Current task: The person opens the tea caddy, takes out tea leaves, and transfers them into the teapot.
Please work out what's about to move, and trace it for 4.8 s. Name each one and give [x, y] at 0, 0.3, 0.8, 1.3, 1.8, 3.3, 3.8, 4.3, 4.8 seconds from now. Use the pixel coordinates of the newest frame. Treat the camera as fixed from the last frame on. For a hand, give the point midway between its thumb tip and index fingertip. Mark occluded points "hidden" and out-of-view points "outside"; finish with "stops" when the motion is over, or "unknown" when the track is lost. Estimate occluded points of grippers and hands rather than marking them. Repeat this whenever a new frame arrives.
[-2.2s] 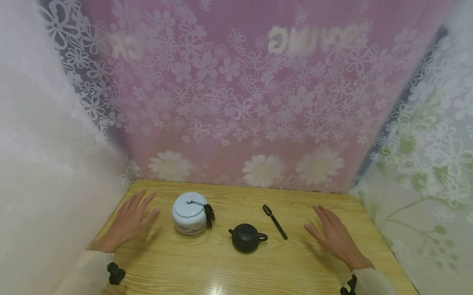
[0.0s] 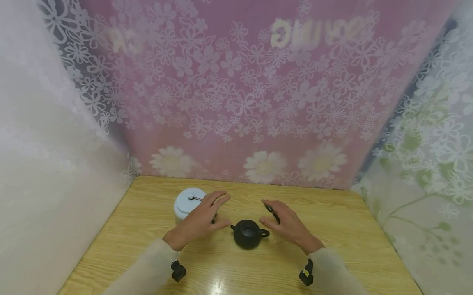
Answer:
small black teapot lid: [248, 228] [248, 228] [248, 228] [248, 228] [249, 228] [263, 238] [272, 250] [274, 257] [275, 258]
left hand: [236, 208] [242, 216] [245, 224] [246, 228] stops
right hand: [265, 209] [262, 212] [258, 217] [255, 222] [253, 225] [268, 234] [277, 246] [279, 253] [279, 255]

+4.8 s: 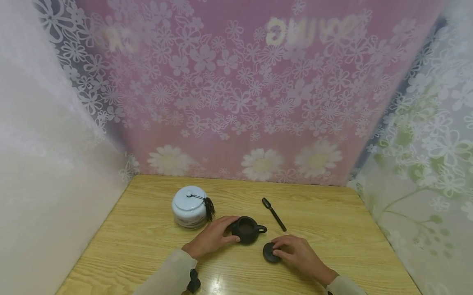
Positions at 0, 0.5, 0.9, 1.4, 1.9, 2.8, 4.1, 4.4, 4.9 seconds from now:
left hand: [246, 227] [244, 223] [243, 215] [235, 203] [214, 189] [191, 197] stops
right hand: [277, 250] [276, 235] [269, 222] [258, 210] [244, 200] [211, 188] [189, 194] stops

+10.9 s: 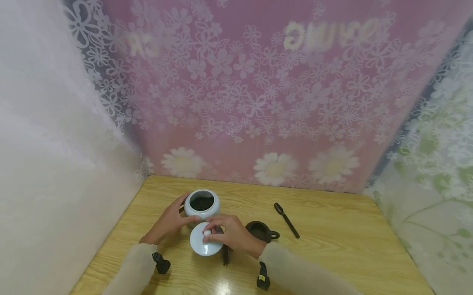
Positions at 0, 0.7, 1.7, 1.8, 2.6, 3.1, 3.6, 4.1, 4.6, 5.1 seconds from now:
white tea caddy lid with tassel: [206, 238] [208, 258] stops
black tea scoop: [287, 220] [287, 220] [287, 220] [287, 220] [287, 220] [289, 220] [286, 215] [281, 203] [255, 186] [231, 184]
right hand: [209, 236] [210, 255] [243, 225] [252, 220] [296, 221] [300, 232] [303, 219] [297, 200] [272, 183] [247, 179]

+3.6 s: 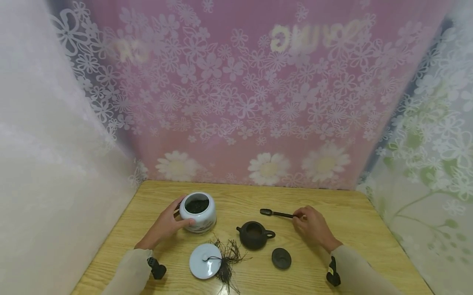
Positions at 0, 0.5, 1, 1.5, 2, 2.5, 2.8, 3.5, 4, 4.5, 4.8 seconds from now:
black tea scoop: [280, 214] [274, 202] [248, 186] [223, 185] [210, 194] [206, 202] [206, 202] [213, 198] [217, 195] [236, 189] [249, 191]
right hand: [297, 217] [290, 199] [265, 183] [241, 180] [224, 189] [214, 198] [216, 198] [228, 192] [237, 188] [258, 184] [271, 187]

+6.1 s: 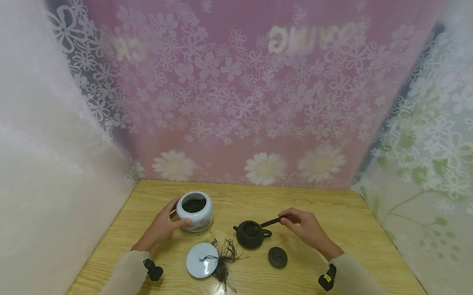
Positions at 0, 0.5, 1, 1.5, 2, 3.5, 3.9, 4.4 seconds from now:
black tea scoop: [267, 224] [268, 219] [262, 206] [246, 198] [227, 192] [203, 200] [203, 201] [208, 200]
right hand: [283, 218] [283, 215] [280, 203] [265, 194] [245, 188] [210, 201] [212, 200] [220, 196]

